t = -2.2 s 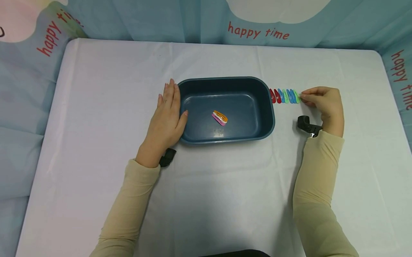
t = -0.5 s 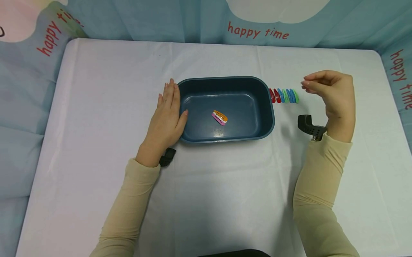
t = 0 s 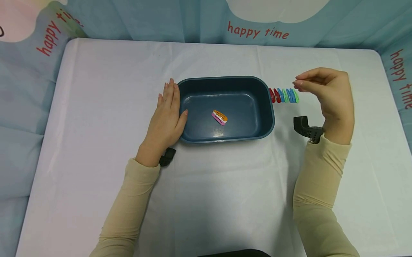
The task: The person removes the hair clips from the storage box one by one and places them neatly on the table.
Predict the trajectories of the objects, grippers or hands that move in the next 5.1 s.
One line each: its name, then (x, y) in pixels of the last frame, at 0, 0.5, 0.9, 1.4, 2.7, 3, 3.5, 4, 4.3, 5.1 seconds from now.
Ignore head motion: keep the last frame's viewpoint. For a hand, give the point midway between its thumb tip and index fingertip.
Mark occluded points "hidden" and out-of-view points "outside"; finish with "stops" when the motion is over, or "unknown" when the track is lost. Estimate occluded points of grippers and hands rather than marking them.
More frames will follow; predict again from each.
right hand: (296, 79) (271, 86) (256, 92) (246, 96) (218, 108) (217, 111) (218, 113) stops

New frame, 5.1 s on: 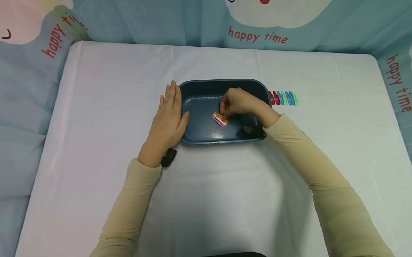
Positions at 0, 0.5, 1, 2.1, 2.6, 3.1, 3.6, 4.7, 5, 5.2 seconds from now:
orange hair clip: (221, 117) (222, 117) (223, 116) (222, 112) (223, 110) (227, 107) (229, 104) (247, 90) (254, 88) (258, 87)
right hand: (219, 116) (219, 116) (219, 115) (219, 111) (222, 108) (226, 106) (228, 104) (247, 91) (254, 88) (258, 87)

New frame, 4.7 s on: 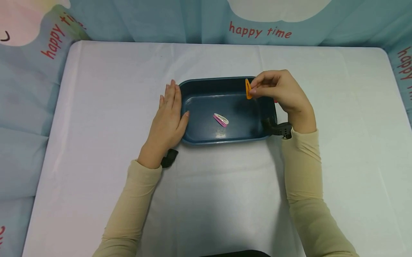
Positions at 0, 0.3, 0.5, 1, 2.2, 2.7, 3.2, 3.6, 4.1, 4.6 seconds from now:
orange hair clip: (248, 89) (255, 86) (260, 85) (271, 82) (290, 82) (296, 84) (300, 87) (303, 90) (303, 93) (302, 95)
right hand: (248, 90) (255, 86) (260, 85) (271, 83) (291, 82) (297, 83) (302, 86) (304, 90) (303, 93) (302, 94)

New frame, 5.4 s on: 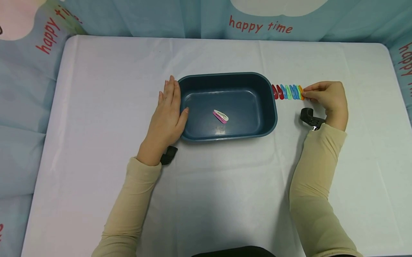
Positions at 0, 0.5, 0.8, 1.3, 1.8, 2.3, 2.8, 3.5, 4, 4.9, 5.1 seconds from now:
right hand: (300, 91) (301, 91) (301, 91) (304, 88) (302, 83) (294, 78) (278, 80) (258, 87) (245, 93) (224, 103) (221, 108)

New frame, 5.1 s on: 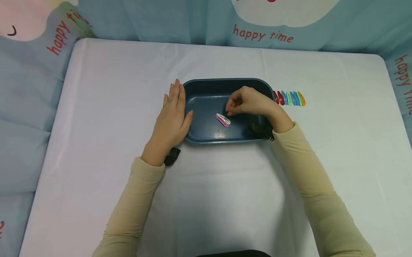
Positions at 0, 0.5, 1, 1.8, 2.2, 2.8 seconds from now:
white hair clip: (224, 119) (224, 119) (224, 119) (226, 119) (226, 116) (229, 107)

